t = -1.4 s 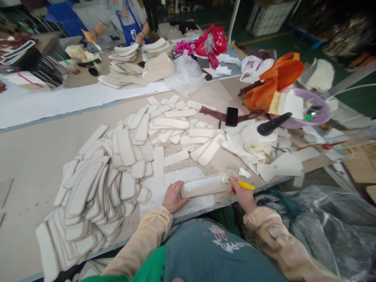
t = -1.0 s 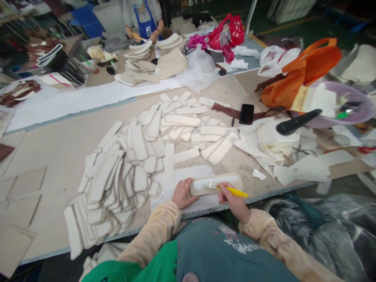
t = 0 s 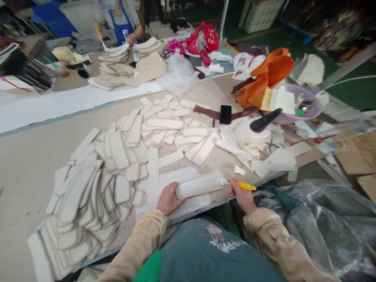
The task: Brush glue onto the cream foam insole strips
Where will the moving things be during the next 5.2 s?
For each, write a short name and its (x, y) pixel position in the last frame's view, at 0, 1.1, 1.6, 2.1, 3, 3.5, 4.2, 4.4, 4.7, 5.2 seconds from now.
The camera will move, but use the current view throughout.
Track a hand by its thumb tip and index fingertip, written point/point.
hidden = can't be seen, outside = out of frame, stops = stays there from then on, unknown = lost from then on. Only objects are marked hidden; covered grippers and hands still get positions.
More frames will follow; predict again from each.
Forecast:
yellow-handled glue brush: (239, 184) (185, 202) (227, 184) (232, 184) (240, 183) (238, 185) (229, 177) stops
cream foam insole strip: (153, 168) (153, 168) (153, 168) (150, 165) (204, 197) (203, 189) (200, 184) stops
left hand: (183, 199)/(179, 184) (181, 199)/(177, 185) (181, 200)/(177, 184) (159, 181)/(151, 175) (194, 207)/(194, 205) (181, 196)/(176, 194) (178, 191)/(174, 187) stops
right hand: (230, 180)/(229, 182) (179, 204)/(176, 204) (218, 179)/(218, 180) unknown

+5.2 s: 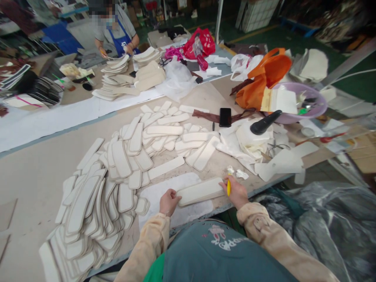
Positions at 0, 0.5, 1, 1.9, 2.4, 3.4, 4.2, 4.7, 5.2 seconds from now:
yellow-handled glue brush: (229, 183) (209, 194) (224, 191) (218, 181) (209, 177) (189, 184) (172, 189) (180, 186) (186, 182)
beige rounded backing strip: (201, 197) (201, 197) (201, 197) (196, 195) (182, 195) (152, 188) (135, 200) (66, 230) (70, 209)
cream foam insole strip: (200, 191) (199, 192) (200, 192) (195, 194) (182, 193) (152, 186) (133, 199) (61, 231) (67, 208)
left hand: (179, 197)/(176, 196) (178, 197)/(176, 197) (178, 197)/(176, 197) (180, 177)/(177, 169) (163, 179)/(167, 170) (129, 170)/(127, 170) (118, 199)/(121, 190) (59, 223)/(65, 213) (59, 197)/(58, 197)
right hand: (222, 183)/(224, 181) (206, 197)/(205, 193) (219, 195)/(218, 187) (201, 186)/(208, 178) (188, 185)/(199, 173) (174, 197)/(183, 181) (159, 203)/(167, 186) unknown

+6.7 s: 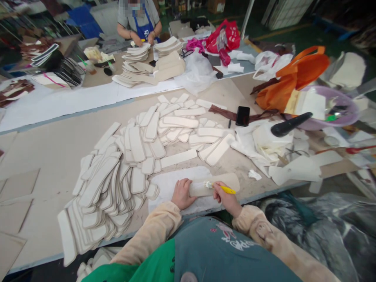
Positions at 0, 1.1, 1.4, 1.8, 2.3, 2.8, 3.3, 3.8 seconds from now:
yellow-handled glue brush: (223, 188) (217, 193) (241, 190) (229, 196) (233, 186) (233, 188) (213, 189) (211, 188)
right hand: (214, 184)/(213, 188) (208, 189)/(208, 194) (232, 185)/(231, 189) (223, 194)/(223, 194) (227, 182)/(227, 183) (226, 186)/(226, 187) (206, 185)/(202, 190) (205, 184)/(201, 189)

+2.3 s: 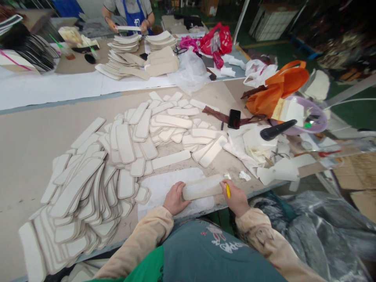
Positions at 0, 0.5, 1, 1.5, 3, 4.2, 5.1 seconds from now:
yellow-handled glue brush: (227, 188) (228, 190) (209, 192) (207, 191) (239, 192) (251, 193) (237, 179)
cream foam insole strip: (171, 159) (171, 159) (171, 159) (171, 159) (171, 159) (214, 198) (206, 185)
left hand: (189, 202)/(187, 185) (189, 201)/(186, 185) (189, 202)/(186, 185) (189, 202)/(186, 185) (178, 181)/(176, 172) (206, 207)/(204, 204) (185, 192)/(181, 186)
right hand: (222, 185)/(222, 185) (221, 189)/(221, 189) (202, 188)/(198, 193) (201, 188)/(197, 192) (231, 187)/(227, 186) (237, 191)/(243, 191) (227, 179)/(231, 177)

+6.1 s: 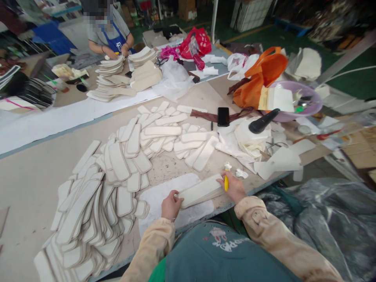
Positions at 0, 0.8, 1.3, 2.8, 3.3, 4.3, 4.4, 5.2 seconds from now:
yellow-handled glue brush: (226, 179) (212, 191) (228, 182) (198, 160) (205, 155) (191, 150) (193, 154) (173, 175)
beige rounded backing strip: (202, 197) (202, 197) (202, 197) (170, 227) (177, 221) (171, 220) (172, 217) (42, 255)
cream foam insole strip: (200, 190) (201, 191) (203, 190) (169, 226) (176, 220) (170, 219) (172, 216) (43, 251)
left hand: (180, 198)/(178, 195) (180, 198)/(180, 193) (181, 198)/(181, 192) (166, 230)/(190, 223) (175, 241)/(193, 229) (172, 231)/(187, 221) (172, 230)/(186, 219) (43, 246)/(57, 237)
right hand: (219, 179)/(222, 177) (208, 197)/(207, 189) (222, 181)/(223, 176) (173, 171)/(187, 160) (179, 165)/(192, 154) (171, 162)/(182, 152) (170, 164)/(181, 152) (162, 180)/(165, 172)

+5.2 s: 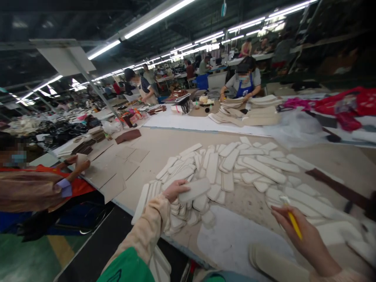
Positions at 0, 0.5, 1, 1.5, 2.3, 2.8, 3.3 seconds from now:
yellow-handled glue brush: (293, 220) outside outside outside outside outside hidden
beige rounded backing strip: (192, 192) (184, 176) (196, 176) (196, 176) hidden hidden hidden
cream foam insole strip: (192, 190) (185, 175) (196, 176) (196, 176) hidden hidden hidden
left hand: (190, 187)/(188, 187) (176, 179)/(172, 177) (274, 278)/(275, 240) (281, 278)/(287, 252) outside unknown
right hand: (274, 213)/(276, 209) outside outside outside outside/(334, 280) unknown

